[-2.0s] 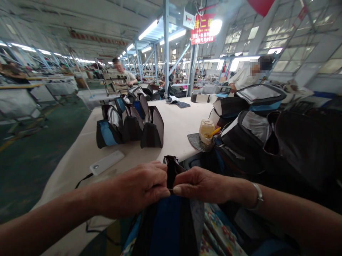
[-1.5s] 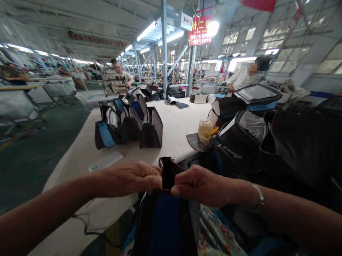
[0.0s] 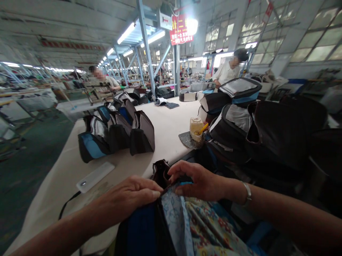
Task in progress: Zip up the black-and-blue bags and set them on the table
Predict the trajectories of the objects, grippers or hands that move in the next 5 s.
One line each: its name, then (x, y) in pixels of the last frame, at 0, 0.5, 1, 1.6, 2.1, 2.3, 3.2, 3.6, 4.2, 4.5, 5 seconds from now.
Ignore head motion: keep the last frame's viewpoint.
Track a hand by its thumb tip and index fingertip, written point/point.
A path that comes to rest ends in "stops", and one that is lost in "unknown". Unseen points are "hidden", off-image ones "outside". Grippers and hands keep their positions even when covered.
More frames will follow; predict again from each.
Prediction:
black-and-blue bag with patterned side panel: (154, 220) (158, 221) (156, 218) (162, 216) (159, 204) (172, 209) (167, 229) (169, 231) (170, 228) (169, 225) (172, 231)
left hand: (161, 194)/(161, 208) (163, 199)/(165, 213) (160, 190)/(157, 209) (163, 208)/(144, 223) (140, 178)/(127, 187) (156, 172)/(159, 170) (172, 212)/(169, 204) (176, 211)/(168, 211) (173, 203)/(167, 207) (169, 198)/(166, 205) (173, 201)/(168, 210)
right hand: (176, 197)/(170, 177) (174, 193)/(169, 190) (169, 197)/(174, 198) (166, 205)/(171, 203) (190, 170)/(192, 167) (179, 191)/(185, 185) (179, 216)/(172, 194) (178, 215)/(173, 192) (175, 204)/(174, 195) (176, 199)/(174, 194) (180, 201)/(176, 198)

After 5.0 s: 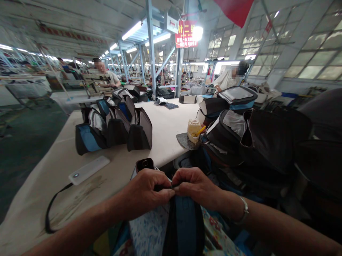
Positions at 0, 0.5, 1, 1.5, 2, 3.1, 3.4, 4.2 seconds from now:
black-and-blue bag with patterned side panel: (168, 219) (168, 217) (170, 221) (177, 209) (146, 219) (151, 218) stops
left hand: (171, 192)/(165, 201) (165, 192)/(169, 198) (181, 196)/(168, 207) (165, 179)/(159, 189) (131, 206)/(150, 200) (155, 199)/(150, 211) (154, 198)/(150, 209) (154, 196)/(149, 209)
right hand: (177, 193)/(174, 190) (177, 191)/(175, 192) (184, 204)/(185, 209) (187, 197)/(183, 184) (161, 211)/(156, 195) (164, 197)/(161, 194) (161, 200)/(159, 192) (163, 195)/(159, 193)

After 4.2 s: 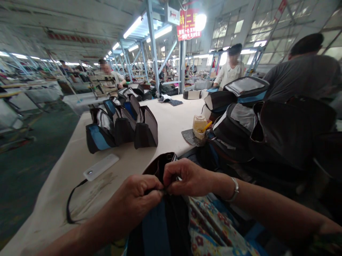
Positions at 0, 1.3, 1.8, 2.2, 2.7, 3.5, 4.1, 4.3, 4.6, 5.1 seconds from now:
black-and-blue bag with patterned side panel: (161, 212) (160, 214) (158, 210) (157, 210) (161, 210) (163, 213) (157, 221) (159, 225) (159, 229) (162, 223)
left hand: (162, 192)/(157, 205) (156, 198)/(159, 208) (156, 195)/(162, 205) (154, 197)/(152, 213) (163, 196)/(154, 213) (157, 203)/(154, 216) (165, 200)/(150, 219) (168, 204)/(145, 218) (167, 213)/(154, 228) (161, 208)/(157, 219)
right hand: (171, 191)/(167, 189) (166, 197)/(171, 198) (168, 199)/(165, 185) (161, 199)/(160, 196) (163, 189)/(163, 192) (170, 190)/(168, 194) (179, 211)/(175, 211) (181, 216)/(175, 214) (182, 220)/(175, 220) (170, 207)/(176, 209)

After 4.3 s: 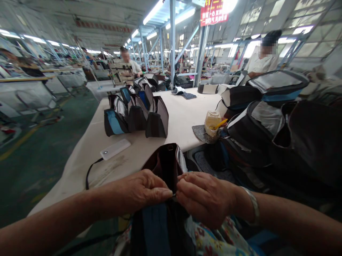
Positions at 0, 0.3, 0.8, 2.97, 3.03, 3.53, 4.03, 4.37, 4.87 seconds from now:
black-and-blue bag with patterned side panel: (165, 210) (165, 214) (167, 209) hidden hidden outside hidden hidden hidden
black bag with gray side panel: (157, 119) (157, 119) (157, 119) (157, 119) (157, 119) (157, 119) (157, 119) (151, 116) (150, 142)
left hand: (175, 193)/(152, 201) (173, 201)/(159, 211) (168, 195)/(163, 205) unknown
right hand: (187, 206)/(181, 203) (188, 211)/(181, 209) (177, 196)/(183, 199) unknown

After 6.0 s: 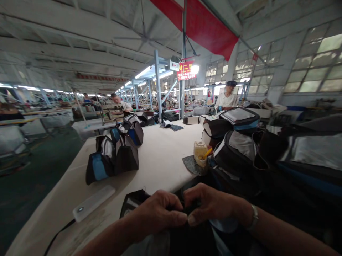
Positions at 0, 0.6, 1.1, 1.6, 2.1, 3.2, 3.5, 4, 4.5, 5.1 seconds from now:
black bag with gray side panel: (168, 233) (185, 215) (183, 223) (181, 233) (179, 244) outside outside outside outside outside
left hand: (188, 221)/(180, 222) (184, 212)/(180, 217) (185, 212)/(180, 221) (180, 206)/(179, 217) (184, 208)/(176, 229) (172, 224)/(174, 229) (150, 230)/(149, 229) (157, 248)/(156, 245) (164, 239)/(161, 244) (165, 236)/(161, 245)
right hand: (191, 233)/(189, 218) (188, 216)/(188, 211) (187, 215)/(186, 212) (189, 218)/(185, 213) (193, 230)/(186, 233) (189, 228)/(198, 226) (165, 219)/(174, 223) (166, 235)/(164, 232) (170, 232)/(173, 230) (172, 247)/(174, 231)

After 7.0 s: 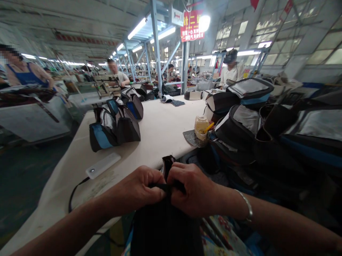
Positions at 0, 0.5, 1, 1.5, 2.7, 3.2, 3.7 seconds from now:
left hand: (163, 196)/(160, 198) (164, 195)/(160, 196) (165, 196)/(166, 198) (170, 195)/(164, 201) (163, 191)/(158, 203) (163, 187)/(159, 198) (168, 191)/(165, 198)
right hand: (176, 192)/(172, 188) (174, 195)/(172, 197) (181, 194)/(178, 194) (181, 197)/(179, 198) (175, 190)/(171, 185) stops

